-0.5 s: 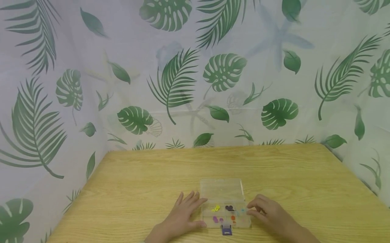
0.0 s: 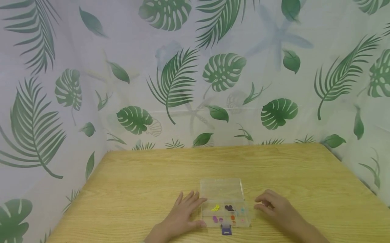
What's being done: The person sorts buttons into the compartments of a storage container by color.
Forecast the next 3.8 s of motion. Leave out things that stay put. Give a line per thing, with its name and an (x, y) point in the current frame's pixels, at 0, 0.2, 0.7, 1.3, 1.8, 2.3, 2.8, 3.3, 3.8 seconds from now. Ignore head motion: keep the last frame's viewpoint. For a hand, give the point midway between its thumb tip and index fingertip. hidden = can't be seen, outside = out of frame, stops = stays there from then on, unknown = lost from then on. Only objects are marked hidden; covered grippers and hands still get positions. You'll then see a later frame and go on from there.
orange button: hidden hidden (273, 203) (273, 203) (272, 204) (271, 202) (271, 195) (263, 197) (252, 203)
right hand: (256, 197) (260, 196) (269, 191) (271, 193) (270, 196) (271, 195) (271, 190) (264, 193) (255, 198)

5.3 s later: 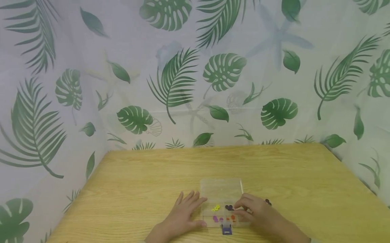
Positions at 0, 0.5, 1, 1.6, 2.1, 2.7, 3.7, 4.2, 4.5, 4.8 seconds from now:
dark brown button: (270, 204) (270, 204) (270, 204) (270, 204) (270, 204) (269, 203) (268, 203) (257, 188) (254, 180) (254, 180)
right hand: (237, 204) (249, 201) (257, 201) (266, 198) (268, 197) (268, 198) (267, 199) (263, 197) (266, 193) (265, 184)

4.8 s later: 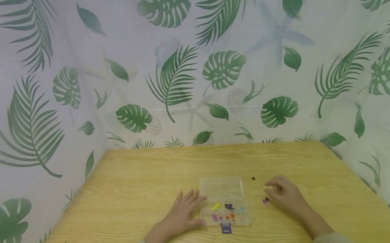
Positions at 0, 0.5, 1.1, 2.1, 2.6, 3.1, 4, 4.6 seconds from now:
dark brown button: (254, 178) (254, 178) (252, 179) (253, 180) (251, 187) (247, 191) (229, 198) (227, 205)
right hand: (265, 182) (257, 174) (253, 175) (254, 176) (253, 183) (249, 187) (233, 192) (241, 189)

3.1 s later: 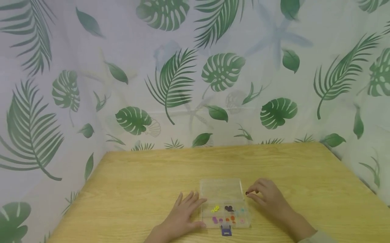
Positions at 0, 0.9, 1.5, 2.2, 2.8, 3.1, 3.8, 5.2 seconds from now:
dark brown button: (247, 193) (229, 200) (226, 207) (226, 207) (226, 207) (226, 207) hidden hidden
right hand: (248, 188) (232, 194) (241, 191) (262, 192) (266, 203) stops

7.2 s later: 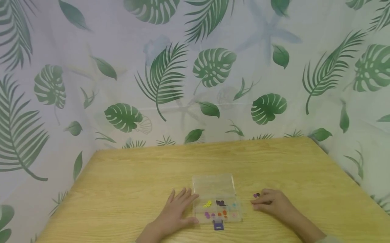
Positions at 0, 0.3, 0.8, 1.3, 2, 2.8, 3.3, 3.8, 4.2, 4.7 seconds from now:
light pink button: (252, 204) (252, 204) (254, 201) (253, 201) (244, 210) (233, 211) stops
right hand: (254, 199) (254, 199) (254, 196) (253, 196) (246, 205) (236, 207) (238, 203) (251, 190) (257, 187) (255, 190)

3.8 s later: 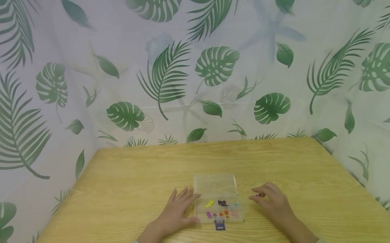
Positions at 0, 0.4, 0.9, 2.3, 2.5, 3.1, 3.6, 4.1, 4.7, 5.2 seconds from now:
purple button: (257, 196) (257, 196) (257, 196) (256, 197) (256, 197) (259, 195) (260, 194) (256, 194) (241, 200) (227, 202)
right hand: (253, 190) (259, 187) (257, 190) (256, 192) (256, 192) (259, 191) (260, 190) (258, 191) (243, 196) (230, 198)

